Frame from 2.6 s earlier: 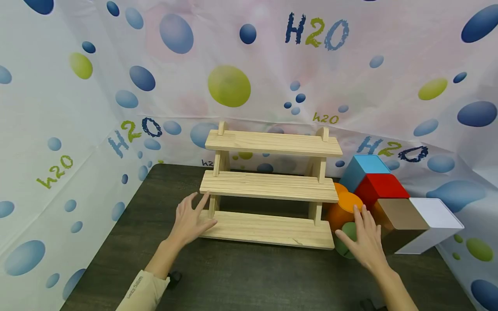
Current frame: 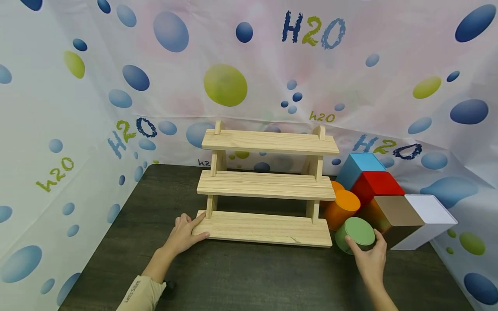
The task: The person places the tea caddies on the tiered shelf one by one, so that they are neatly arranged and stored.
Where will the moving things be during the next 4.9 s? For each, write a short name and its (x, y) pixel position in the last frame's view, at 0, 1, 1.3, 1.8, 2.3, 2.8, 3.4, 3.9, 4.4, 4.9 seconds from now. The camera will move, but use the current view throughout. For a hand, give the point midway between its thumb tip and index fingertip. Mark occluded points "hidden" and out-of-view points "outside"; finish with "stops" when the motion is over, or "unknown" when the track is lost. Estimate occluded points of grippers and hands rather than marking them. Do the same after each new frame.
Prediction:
green round tea caddy: (355, 235) (308, 227) (291, 223) (272, 223) (257, 221) (249, 217) (235, 217) (230, 215) stops
right hand: (362, 233) (313, 225) (297, 221) (276, 219) (259, 217) (250, 214) (235, 214) (229, 212) (228, 212) (236, 207)

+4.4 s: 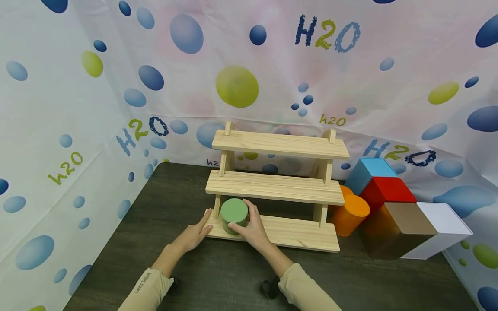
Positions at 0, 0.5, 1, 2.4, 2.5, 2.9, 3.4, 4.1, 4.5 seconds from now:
right hand: (236, 212) (244, 207) (292, 205) (357, 213) (360, 213) (361, 211) (358, 213) (357, 215) (362, 219)

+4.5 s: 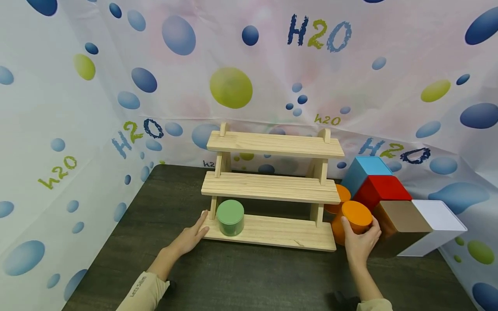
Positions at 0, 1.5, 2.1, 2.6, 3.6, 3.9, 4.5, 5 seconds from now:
tall orange round tea caddy: (352, 221) (314, 218) (286, 217) (271, 217) (267, 215) stops
right hand: (358, 217) (320, 212) (290, 213) (273, 212) (269, 211) (268, 211) (283, 210) (317, 209)

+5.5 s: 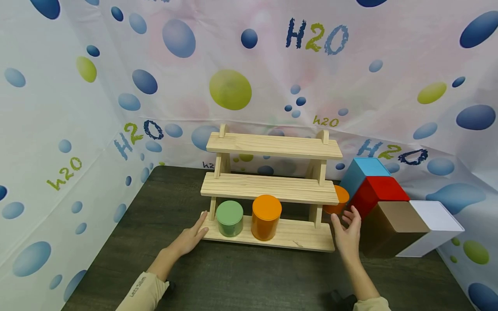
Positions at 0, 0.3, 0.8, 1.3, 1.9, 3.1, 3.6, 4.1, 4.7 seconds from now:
short orange round tea caddy: (338, 199) (338, 199) (338, 199) (339, 198) (337, 199) (339, 206) (340, 210) (346, 216) (344, 225)
right hand: (343, 211) (350, 209) (347, 205) (345, 200) (343, 199) (343, 206) (344, 208) (351, 214) (350, 222)

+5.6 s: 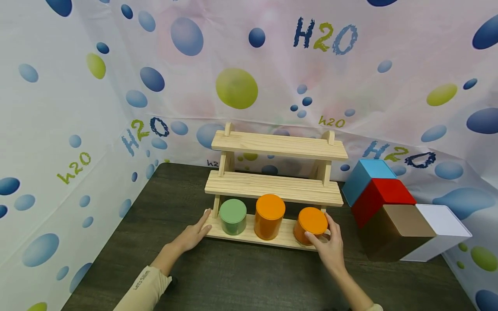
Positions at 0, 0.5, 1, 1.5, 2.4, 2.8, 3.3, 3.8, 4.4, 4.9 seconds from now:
right hand: (316, 223) (310, 223) (308, 223) (307, 223) (311, 224) (333, 219) (370, 220) (412, 229) (418, 230) (417, 229)

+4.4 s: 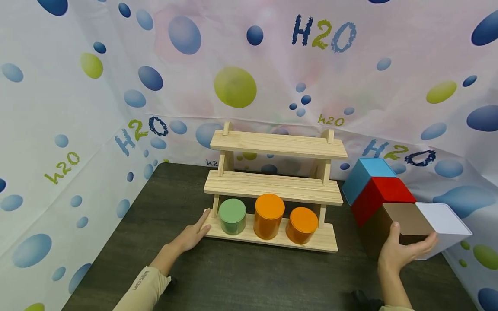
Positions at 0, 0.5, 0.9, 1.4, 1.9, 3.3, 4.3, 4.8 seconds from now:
gold-brown square tea caddy: (398, 230) (398, 230) (393, 231) (393, 231) (392, 232) (384, 231) (387, 198) (361, 175)
right hand: (418, 228) (418, 228) (416, 231) (414, 230) (410, 231) (403, 230) (411, 193) (382, 165)

